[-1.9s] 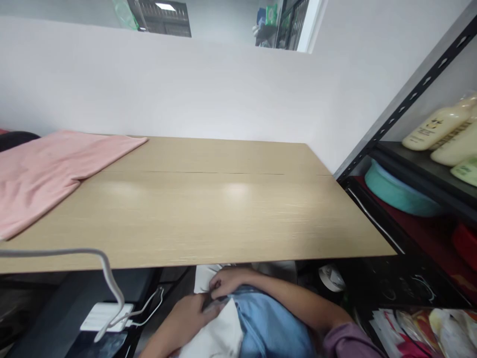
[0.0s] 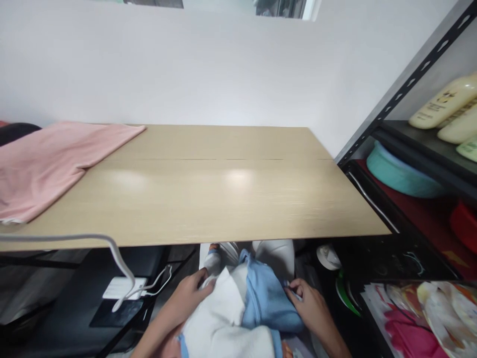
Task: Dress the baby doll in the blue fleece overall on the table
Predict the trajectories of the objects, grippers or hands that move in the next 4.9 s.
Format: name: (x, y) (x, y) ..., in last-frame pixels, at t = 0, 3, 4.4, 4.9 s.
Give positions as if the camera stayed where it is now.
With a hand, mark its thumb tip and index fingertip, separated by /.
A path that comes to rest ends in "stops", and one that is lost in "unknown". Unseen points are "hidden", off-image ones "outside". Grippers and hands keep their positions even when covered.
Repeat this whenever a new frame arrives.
baby doll in white outfit: (220, 326) (254, 308) (243, 245) (246, 210)
left hand: (216, 278)/(211, 287) (175, 263)/(176, 267) unknown
right hand: (287, 286)/(289, 290) (276, 291)/(259, 288) (264, 224)/(266, 201) (259, 183)/(262, 182)

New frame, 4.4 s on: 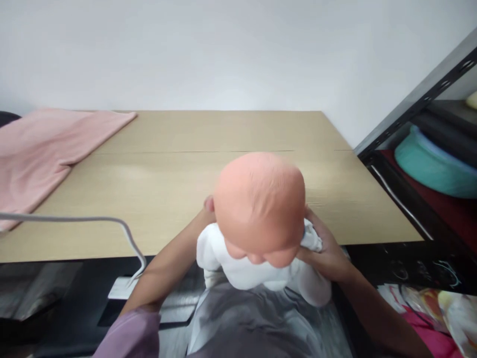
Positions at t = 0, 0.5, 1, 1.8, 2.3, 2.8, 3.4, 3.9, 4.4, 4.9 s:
baby doll in white outfit: (257, 268) (256, 212) (252, 195) (249, 179) (245, 164) (245, 158) stops
right hand: (283, 242)/(283, 210) (273, 185)/(274, 180) (271, 167)/(268, 171) (278, 168)/(274, 161) (275, 175)/(277, 162) (276, 178)/(280, 160) stops

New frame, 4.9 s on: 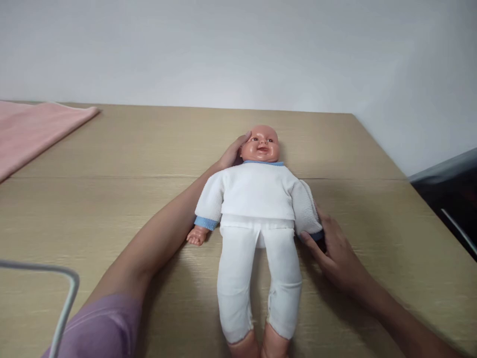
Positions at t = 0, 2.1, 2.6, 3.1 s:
left hand: (252, 130)/(266, 139) outside (308, 344)/(294, 312) outside
right hand: (302, 234)/(308, 204) outside (356, 352)/(349, 340) outside

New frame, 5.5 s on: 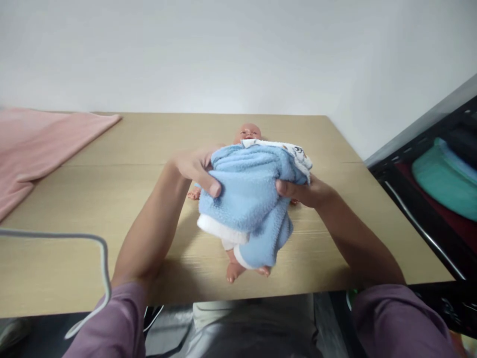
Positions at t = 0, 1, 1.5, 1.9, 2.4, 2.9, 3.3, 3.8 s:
blue fleece overall: (250, 197) (264, 175) (272, 192) (247, 261) (245, 263) (245, 253) (247, 241) (246, 234)
left hand: (210, 200)/(220, 178) (229, 216)/(225, 190) (269, 214)/(265, 175) (222, 263)/(218, 233) (228, 263)/(225, 256) (224, 258)/(224, 236) (225, 246)/(227, 238) (223, 242)/(222, 223)
right hand: (266, 193)/(246, 173) (255, 189)/(251, 168) (265, 188)/(262, 171) (236, 273)/(232, 250) (237, 267)/(229, 237) (246, 257)/(241, 244) (248, 243)/(248, 236) (255, 241)/(248, 216)

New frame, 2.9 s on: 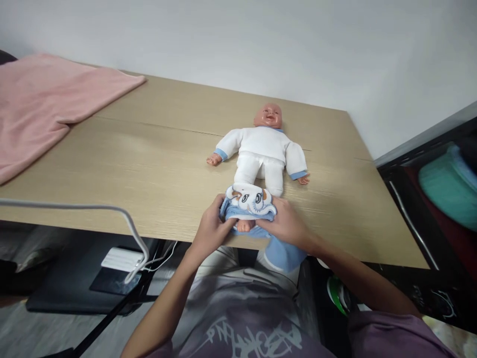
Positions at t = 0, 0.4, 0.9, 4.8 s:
blue fleece overall: (253, 213) (257, 203) (257, 197) (270, 190)
left hand: (235, 215)/(235, 199) (237, 205)/(239, 199) (237, 199)/(236, 187) unknown
right hand: (253, 217)/(250, 206) (257, 206)/(257, 201) (264, 204)/(259, 185) (283, 186)/(283, 182)

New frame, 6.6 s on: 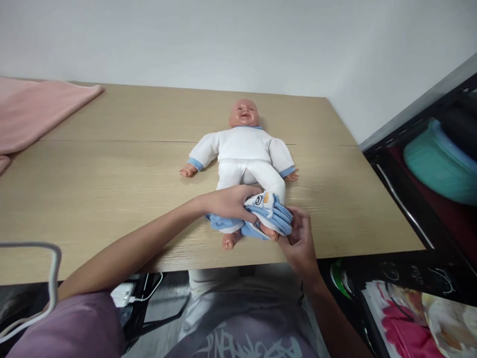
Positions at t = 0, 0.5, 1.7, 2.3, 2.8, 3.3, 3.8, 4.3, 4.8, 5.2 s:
blue fleece overall: (261, 217) (256, 214) (246, 199) (249, 192) (250, 195) (248, 193) stops
left hand: (254, 223)/(261, 212) (254, 225)/(248, 206) (230, 178)/(230, 180) (230, 161)/(226, 165) (220, 159)/(216, 165) (225, 152)/(222, 156) (224, 157)/(222, 165) (223, 160)/(220, 170) (221, 164)/(218, 168) (219, 157)/(218, 163)

